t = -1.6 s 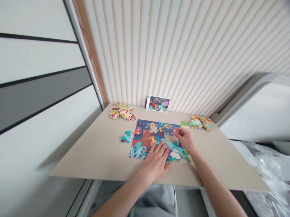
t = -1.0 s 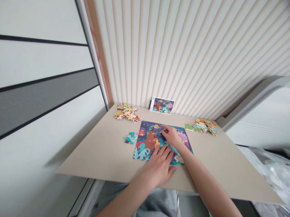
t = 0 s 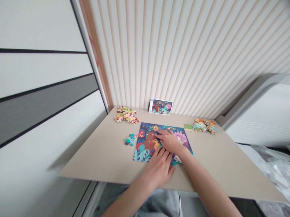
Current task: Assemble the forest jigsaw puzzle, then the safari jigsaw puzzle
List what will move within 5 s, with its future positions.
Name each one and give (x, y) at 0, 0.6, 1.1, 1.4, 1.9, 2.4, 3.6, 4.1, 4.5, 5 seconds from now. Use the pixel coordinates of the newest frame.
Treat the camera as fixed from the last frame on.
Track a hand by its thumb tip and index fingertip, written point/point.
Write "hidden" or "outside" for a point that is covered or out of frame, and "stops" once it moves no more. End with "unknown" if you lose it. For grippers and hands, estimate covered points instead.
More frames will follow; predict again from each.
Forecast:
teal puzzle piece: (130, 140) (131, 140) (146, 147) (162, 138) (171, 140) (171, 140) (171, 140) (169, 141) hidden hidden
left hand: (176, 167)/(175, 156) (130, 144)/(130, 135) (145, 153)/(148, 141) (143, 156)/(146, 143) (143, 156)/(146, 148) (143, 156)/(145, 149) (143, 156)/(146, 149) (143, 156)/(146, 149) (131, 145)/(131, 135) (131, 145)/(133, 139)
right hand: (162, 139)/(154, 136) (162, 140)/(156, 136) (152, 149)/(148, 145) (164, 140)/(160, 136) (177, 139)/(174, 138) (175, 140)/(172, 138) (174, 142)/(176, 143) (173, 144)/(169, 142) (195, 137)/(192, 136) (189, 138)/(186, 139)

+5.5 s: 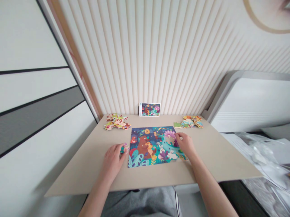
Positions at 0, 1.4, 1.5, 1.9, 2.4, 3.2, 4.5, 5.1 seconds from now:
pink and teal puzzle piece: (124, 148) (172, 136) (176, 135) (173, 139) (173, 139) (174, 137) (175, 138) (171, 139)
left hand: (125, 151)/(125, 145) (150, 164)/(153, 154) (150, 164)/(153, 156) stops
right hand: (177, 135)/(174, 136) (171, 135)/(170, 132) (176, 134)/(175, 132) (173, 138)/(172, 137) (171, 141)/(171, 137) (176, 134)/(176, 131) (174, 137)/(175, 131) (171, 137)/(174, 137)

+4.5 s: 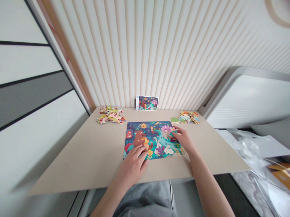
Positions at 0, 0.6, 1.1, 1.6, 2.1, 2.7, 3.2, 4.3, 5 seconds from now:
forest jigsaw puzzle: (151, 139) (151, 139) (151, 139) (151, 139) (151, 139) (151, 139) (152, 138) (149, 129) (149, 130)
pink and teal puzzle piece: (172, 133) (168, 134) (167, 134) (166, 134) (166, 134) hidden hidden hidden hidden
left hand: (146, 160)/(150, 153) (146, 160)/(150, 153) (147, 160)/(150, 153) (146, 160)/(150, 153) (143, 154)/(143, 147) (151, 141)/(154, 131) (126, 143)/(130, 131) (131, 134)/(136, 124) (127, 134)/(132, 124)
right hand: (172, 132)/(172, 127) (168, 132)/(171, 132) (168, 133)/(170, 134) (168, 135)/(167, 134) (175, 133)/(174, 133) (157, 140)/(156, 130) (173, 139)/(172, 130) (156, 133)/(154, 124) (163, 132)/(161, 123)

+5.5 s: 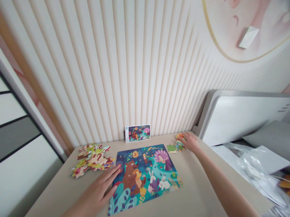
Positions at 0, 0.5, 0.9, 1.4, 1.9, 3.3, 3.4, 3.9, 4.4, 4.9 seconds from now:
forest jigsaw puzzle: (144, 174) (144, 174) (145, 174) (146, 173) (146, 171) (146, 165) (147, 166) (147, 169) (147, 168) (147, 164)
pile of safari puzzle pieces: (183, 143) (184, 150) (185, 156) (188, 155) (194, 164) (195, 175) (195, 177) (194, 175) (193, 178) (194, 180)
left hand: (115, 186)/(121, 170) (114, 186)/(120, 169) (115, 199)/(123, 177) outside/(123, 185) (117, 211)/(124, 183) (125, 194)/(127, 175) (127, 195)/(129, 176) outside/(186, 215) (162, 209)/(158, 181) (135, 192)/(133, 170)

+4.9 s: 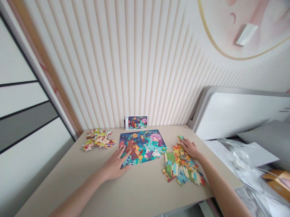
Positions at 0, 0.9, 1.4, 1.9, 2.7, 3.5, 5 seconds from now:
forest jigsaw puzzle: (142, 146) (154, 143) (159, 142) (163, 141) (171, 137) (172, 136) (179, 135)
pile of safari puzzle pieces: (182, 165) (183, 165) (183, 166) (183, 167) (181, 169) (172, 166) (171, 165)
left hand: (130, 165)/(130, 150) (145, 160)/(144, 147) (151, 157)/(149, 145) (155, 155)/(153, 143) (165, 150)/(163, 139) (158, 143)/(160, 141) (167, 142)/(170, 141)
right hand: (181, 144)/(180, 140) (187, 155)/(186, 148) (190, 158)/(187, 150) (192, 164)/(190, 154) (190, 166)/(190, 156) (186, 154)/(184, 147) (191, 145)/(190, 141)

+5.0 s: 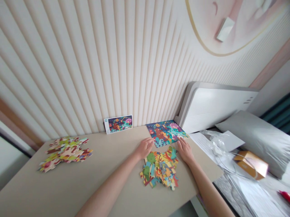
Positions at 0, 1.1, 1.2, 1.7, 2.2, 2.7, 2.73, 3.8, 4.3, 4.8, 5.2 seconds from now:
pile of safari puzzle pieces: (159, 168) (114, 165) (114, 167) (114, 169) (116, 169) (115, 170) (115, 169) (112, 178) (117, 179) stops
green and turquoise puzzle piece: (173, 153) (173, 153) (173, 153) (173, 153) (157, 155) (135, 146) (135, 146) (144, 150) (144, 150) (144, 150) hidden
green and cream puzzle piece: hidden hidden hidden hidden hidden hidden hidden hidden (97, 176) (101, 160) (102, 159)
yellow and orange puzzle piece: hidden hidden hidden hidden hidden hidden hidden hidden (131, 161) (130, 155) (129, 150)
left hand: (155, 144)/(157, 141) (110, 180)/(113, 156) (110, 180)/(113, 156) (108, 176)/(112, 156) (106, 162)/(109, 152) (106, 168)/(110, 158) (106, 168)/(110, 158) (102, 164)/(108, 162) (102, 166)/(102, 167) (95, 156)/(100, 153) (96, 158)/(96, 160)
right hand: (178, 143)/(177, 138) (113, 164)/(116, 153) (116, 165)/(117, 154) (121, 160)/(122, 153) (152, 165)/(152, 157) (132, 148)/(131, 145) (130, 151)/(130, 146) (126, 179)/(123, 162) (137, 172)/(130, 159) (128, 159)/(127, 151) (128, 154)/(133, 151)

